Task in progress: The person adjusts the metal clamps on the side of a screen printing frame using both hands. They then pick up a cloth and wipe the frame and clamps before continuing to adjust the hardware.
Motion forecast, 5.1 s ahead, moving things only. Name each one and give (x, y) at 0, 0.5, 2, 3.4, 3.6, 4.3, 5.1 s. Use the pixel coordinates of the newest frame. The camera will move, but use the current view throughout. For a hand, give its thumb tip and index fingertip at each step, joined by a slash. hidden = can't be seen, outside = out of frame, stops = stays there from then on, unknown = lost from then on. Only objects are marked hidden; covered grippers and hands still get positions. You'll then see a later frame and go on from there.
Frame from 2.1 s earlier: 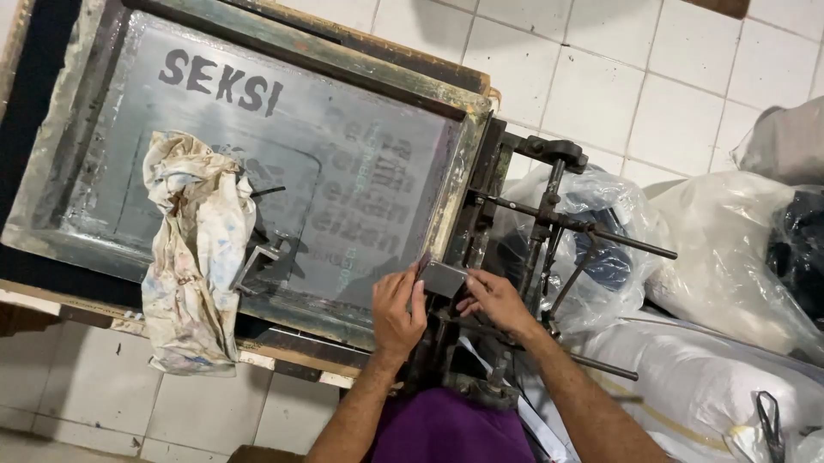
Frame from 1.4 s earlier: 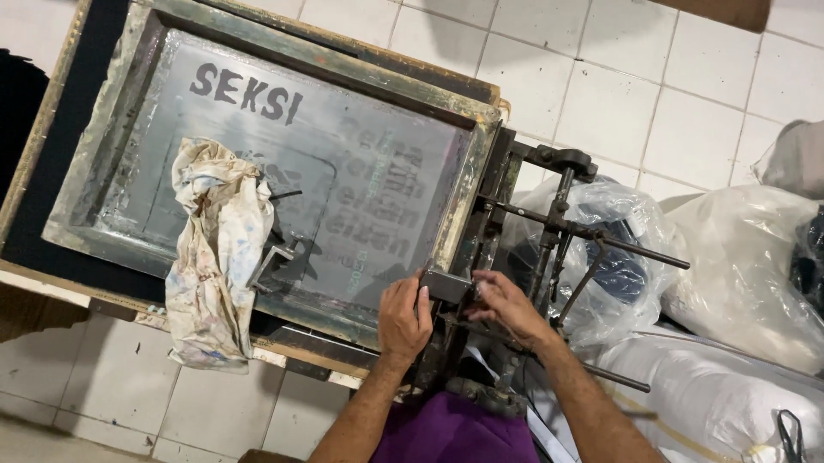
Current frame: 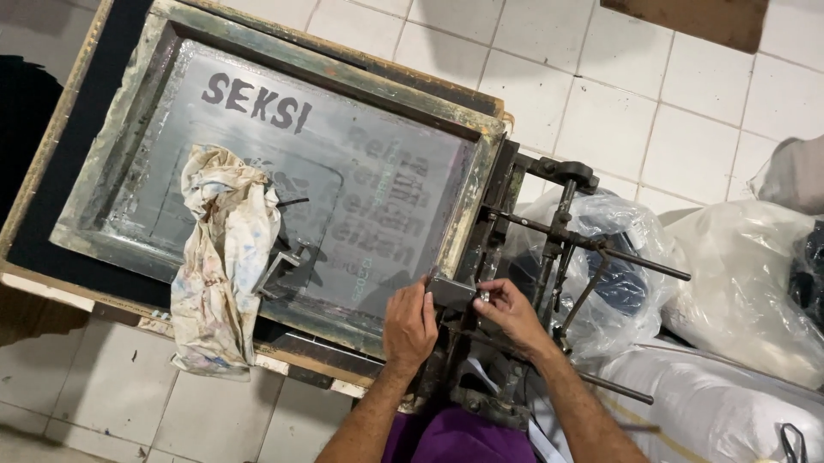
left hand: (427, 293)/(426, 277) (429, 293)/(427, 279) (414, 243)/(419, 245) (446, 227)/(441, 215) (440, 225)/(439, 216) (436, 229)/(438, 215) (431, 226)/(429, 210)
right hand: (475, 303)/(483, 284) (476, 305)/(484, 284) (465, 309)/(479, 288) (472, 282)/(474, 291) (475, 283)/(475, 296) (484, 275)/(478, 305) (480, 270)/(475, 294)

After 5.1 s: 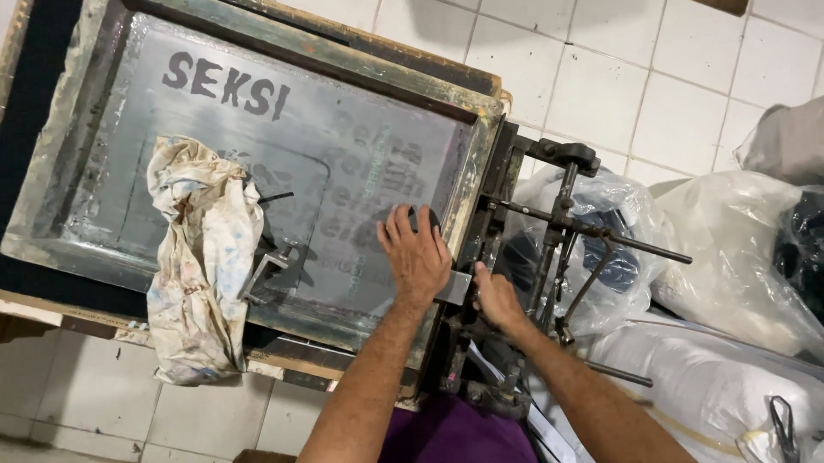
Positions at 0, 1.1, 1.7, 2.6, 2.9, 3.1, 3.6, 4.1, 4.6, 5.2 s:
right hand: (479, 264)/(473, 287) (483, 272)/(474, 302) (480, 273)/(474, 305) (482, 275)/(477, 304) (476, 275)/(469, 300) (484, 274)/(475, 305) (478, 275)/(476, 304) (478, 273)/(472, 305) (476, 278)/(468, 295) (480, 281)/(473, 303)

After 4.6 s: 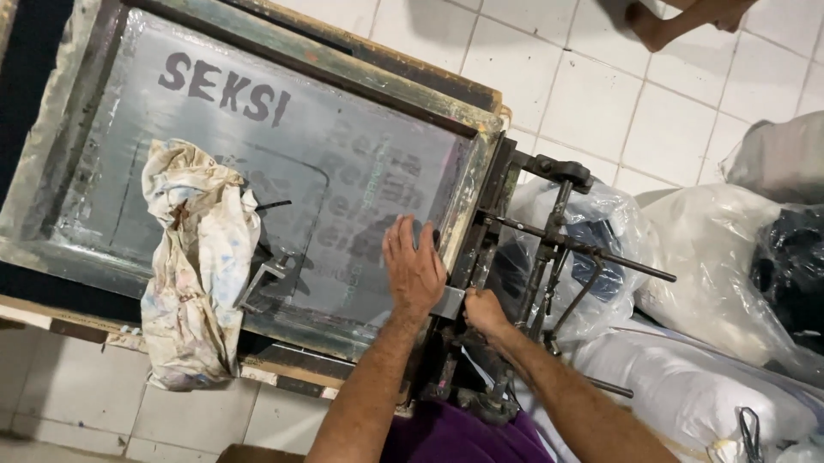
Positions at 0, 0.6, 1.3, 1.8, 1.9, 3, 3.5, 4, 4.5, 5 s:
left hand: (426, 243)/(430, 225) (434, 239)/(431, 214) (434, 239)/(430, 211) (405, 296)/(389, 268) (393, 304)/(375, 277) (407, 319)/(394, 294) (432, 313)/(405, 281) (386, 339)/(372, 311) (435, 357)/(409, 325) (430, 356)/(411, 327)
right hand: (469, 288)/(461, 304) (473, 290)/(465, 312) (477, 290)/(468, 316) (478, 282)/(469, 317) (477, 286)/(477, 315) (470, 294)/(473, 314) stops

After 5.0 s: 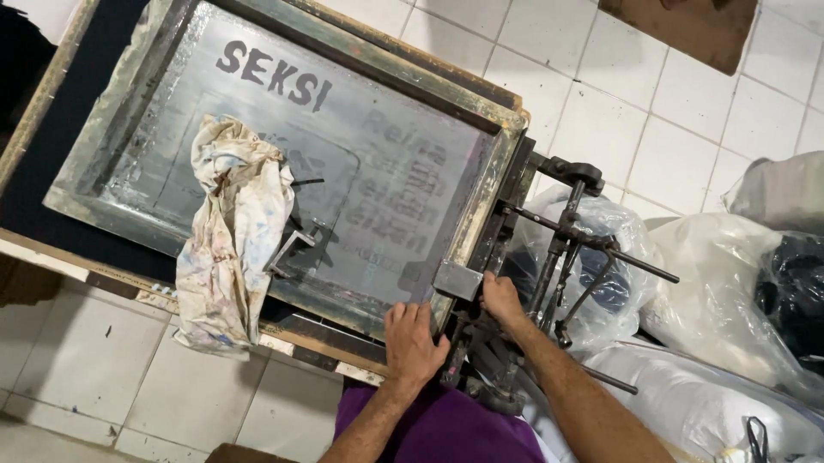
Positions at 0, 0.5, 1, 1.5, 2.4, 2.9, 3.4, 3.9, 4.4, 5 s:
left hand: (444, 334)/(427, 304) (444, 343)/(425, 314) (346, 371)/(327, 355) (349, 354)/(339, 334) (284, 355)/(284, 336) (369, 350)/(364, 330) (447, 337)/(427, 283) (443, 336)/(432, 275) (445, 336)/(433, 275) (455, 303)/(431, 275)
right hand: (487, 272)/(480, 297) (477, 259)/(492, 263) (478, 260)/(483, 257) (618, 347)/(616, 333) (539, 364)/(536, 352) (508, 273)/(493, 287) (488, 268)/(480, 293) (489, 274)/(477, 294) (487, 281)/(481, 288) (480, 306)/(487, 299)

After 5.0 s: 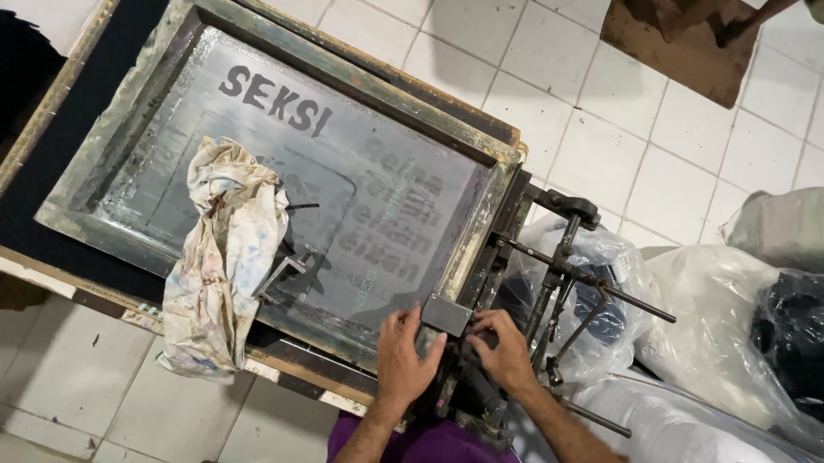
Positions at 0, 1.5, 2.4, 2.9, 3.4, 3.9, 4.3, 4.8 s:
grey metal clamp with screw knob: (445, 315) (371, 293) stops
left hand: (442, 336)/(420, 304) (453, 322)/(433, 302) (458, 313)/(436, 302) (454, 313)/(436, 303) (454, 319)/(437, 304) (454, 331)/(429, 324) stops
right hand: (468, 338)/(476, 331) (460, 283)/(486, 284) (461, 267)/(455, 261) (460, 264)/(461, 261) (465, 263)/(460, 260) (468, 259)/(457, 263) (469, 263)/(456, 259) (463, 265)/(456, 261)

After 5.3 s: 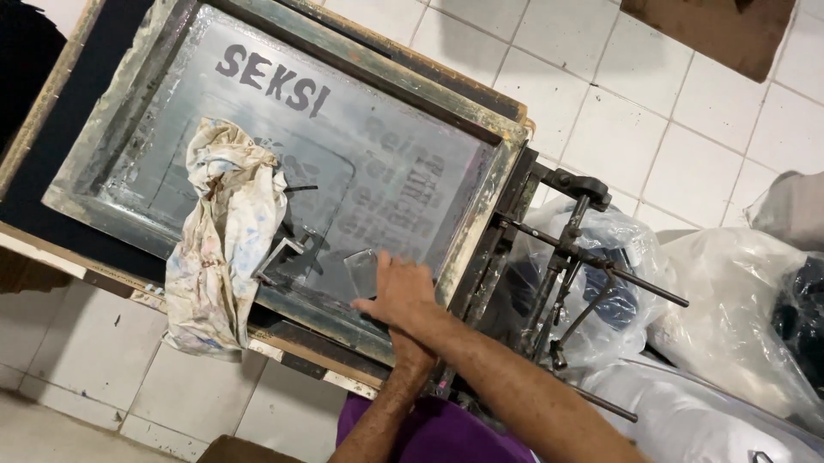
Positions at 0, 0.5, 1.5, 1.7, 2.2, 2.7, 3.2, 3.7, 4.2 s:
grey metal clamp with screw knob: (363, 274) (509, 213) (473, 239) stops
right hand: (350, 308)/(386, 274) (498, 238)/(522, 199) (497, 268)/(507, 234) (499, 263)/(501, 243) (503, 264)/(500, 249) (506, 257)/(498, 246) (509, 250)/(500, 260) (506, 246)/(498, 251) (512, 236)/(504, 257)

